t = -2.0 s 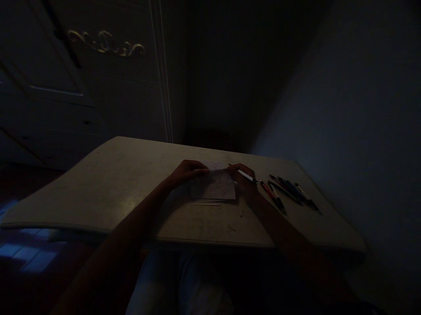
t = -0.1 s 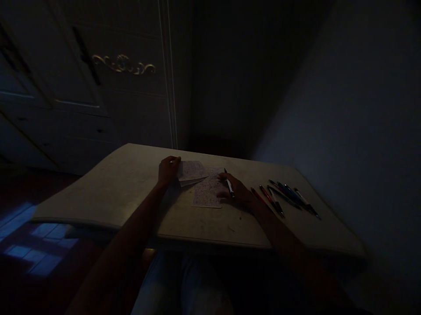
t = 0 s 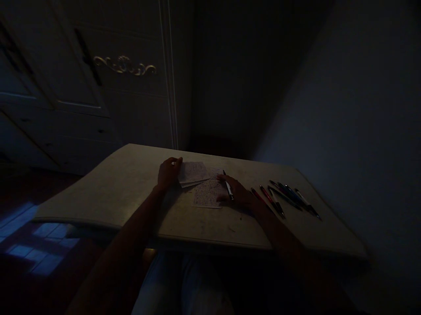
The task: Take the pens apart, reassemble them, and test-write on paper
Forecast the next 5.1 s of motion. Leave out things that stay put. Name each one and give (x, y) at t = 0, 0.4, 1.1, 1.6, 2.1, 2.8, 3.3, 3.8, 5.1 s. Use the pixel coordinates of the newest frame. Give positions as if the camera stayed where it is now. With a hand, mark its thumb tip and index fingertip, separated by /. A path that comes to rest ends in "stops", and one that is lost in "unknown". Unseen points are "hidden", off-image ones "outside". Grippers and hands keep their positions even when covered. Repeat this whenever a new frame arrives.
creased sheet of paper: (193, 173) (198, 173) (192, 163) (183, 154) (189, 169) (193, 185) (192, 179) hidden (172, 174)
scribbled sheet of paper: (210, 191) (208, 190) (215, 173) (226, 171) (225, 181) (224, 190) (220, 187) (212, 192) (220, 200)
black and white pen: (228, 186) (226, 189) (241, 180) (257, 175) (258, 174) (257, 174) (250, 176) (238, 182) (242, 176)
left hand: (182, 159)/(179, 163) (193, 178)/(189, 166) (189, 169)/(187, 169) (179, 160)/(176, 165) (180, 155)/(178, 166) (189, 171)/(186, 169) (179, 166)/(178, 162) unknown
right hand: (216, 200)/(216, 178) (216, 204)/(214, 182) (228, 175)/(225, 174) (245, 164)/(232, 166) (246, 163)/(231, 166) (246, 163)/(230, 169) (238, 171)/(236, 174) (228, 179)/(231, 175) (231, 171)/(230, 171)

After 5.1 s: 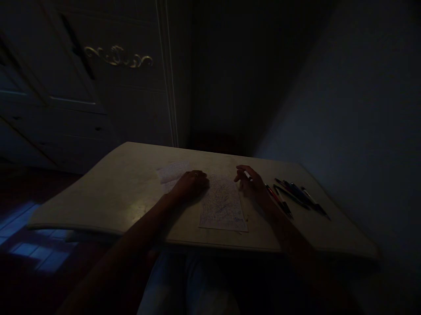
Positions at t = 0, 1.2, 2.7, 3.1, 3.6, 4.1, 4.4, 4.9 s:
black and white pen: (247, 176) (220, 168) stops
right hand: (236, 170)/(234, 170) (211, 172)/(209, 174) stops

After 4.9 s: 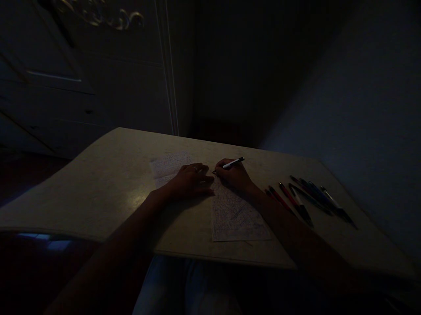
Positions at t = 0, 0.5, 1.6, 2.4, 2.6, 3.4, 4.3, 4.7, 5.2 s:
black and white pen: (230, 164) (231, 163) (243, 157) (214, 168) (212, 168) (207, 170) (211, 163) (210, 164) (207, 161)
left hand: (211, 193)/(212, 180) (211, 193)/(212, 181) (208, 188)/(210, 183) (209, 171)/(210, 156) (208, 168)/(210, 159) (202, 163)/(200, 155) (195, 158)/(189, 164) (193, 157)/(187, 170) (190, 150)/(185, 172)
right hand: (216, 170)/(216, 171) (218, 167)/(218, 170) (231, 152)/(232, 156) (216, 172)/(213, 182) (212, 176)/(206, 180) (212, 171)/(202, 180) (232, 152)/(233, 170) (231, 155)/(229, 171) (222, 164)/(225, 157)

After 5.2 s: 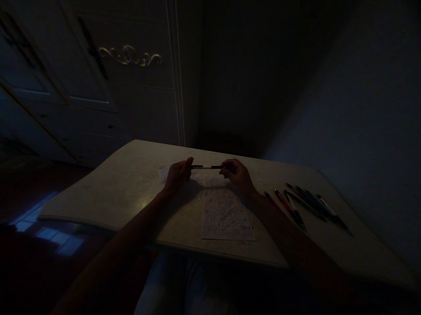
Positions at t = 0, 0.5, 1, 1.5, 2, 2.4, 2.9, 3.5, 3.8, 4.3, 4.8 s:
black pen cap: hidden hidden hidden (226, 169) (230, 175) (228, 180) (228, 185) stops
left hand: (193, 158)/(189, 176) (193, 158)/(189, 176) (193, 159)/(189, 177) (195, 163)/(191, 177) (196, 169)/(194, 172) (196, 170)/(194, 172) (196, 170)/(194, 171) (196, 169)/(195, 170) (199, 168)/(195, 171) (197, 165)/(191, 178) (202, 172)/(199, 174)
right hand: (220, 170)/(223, 164) (221, 169)/(223, 171) (222, 167)/(222, 175) (229, 171)/(231, 168) (234, 176)/(233, 174) (233, 179)/(229, 177) (241, 181)/(237, 179) (222, 178)/(218, 174) (220, 176)/(217, 179) (220, 174)/(219, 175) (221, 172)/(221, 174)

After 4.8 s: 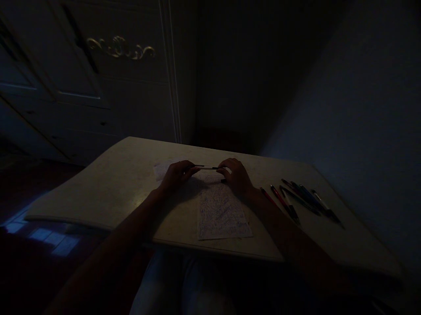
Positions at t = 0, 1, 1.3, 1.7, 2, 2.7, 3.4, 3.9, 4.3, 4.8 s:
black and white pen: (207, 168) (205, 171) (205, 171) (206, 170) (207, 169) (207, 171) (199, 167) (199, 169) (196, 169) (195, 167)
left hand: (199, 169)/(195, 171) (195, 164)/(187, 178) (195, 165)/(191, 165) (196, 167)/(192, 175) (196, 168)/(193, 174) (198, 169)/(191, 179) (192, 167)/(197, 163) (189, 167)/(196, 164) (188, 167)/(194, 165) (186, 166)/(192, 160)
right hand: (217, 169)/(218, 170) (216, 172)/(217, 173) (218, 172)/(218, 173) (219, 171)/(220, 172) (220, 171)/(220, 172) (221, 170)/(221, 172) (229, 172)/(227, 172) (233, 173)/(231, 173) stops

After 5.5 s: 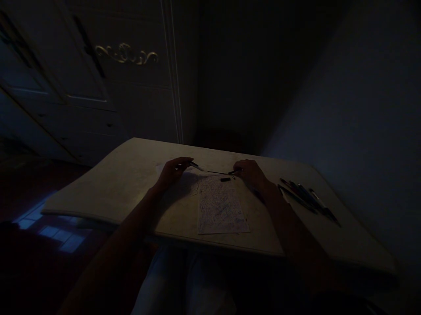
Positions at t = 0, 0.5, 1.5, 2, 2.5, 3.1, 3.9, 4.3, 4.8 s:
left hand: (189, 165)/(193, 161) (192, 165)/(193, 163) (192, 166)/(194, 165) (191, 163)/(191, 161) (190, 172)/(194, 169) (203, 173)/(205, 171) (200, 172)/(201, 173) (197, 174)/(200, 173) (202, 176)/(204, 175)
right hand: (236, 173)/(234, 173) (234, 173)/(230, 172) (238, 169)/(232, 169) (235, 172)/(232, 172) (228, 173)/(226, 174) (227, 171)/(225, 172) (228, 171)/(226, 173) (229, 172)/(227, 173) (225, 173)/(222, 175)

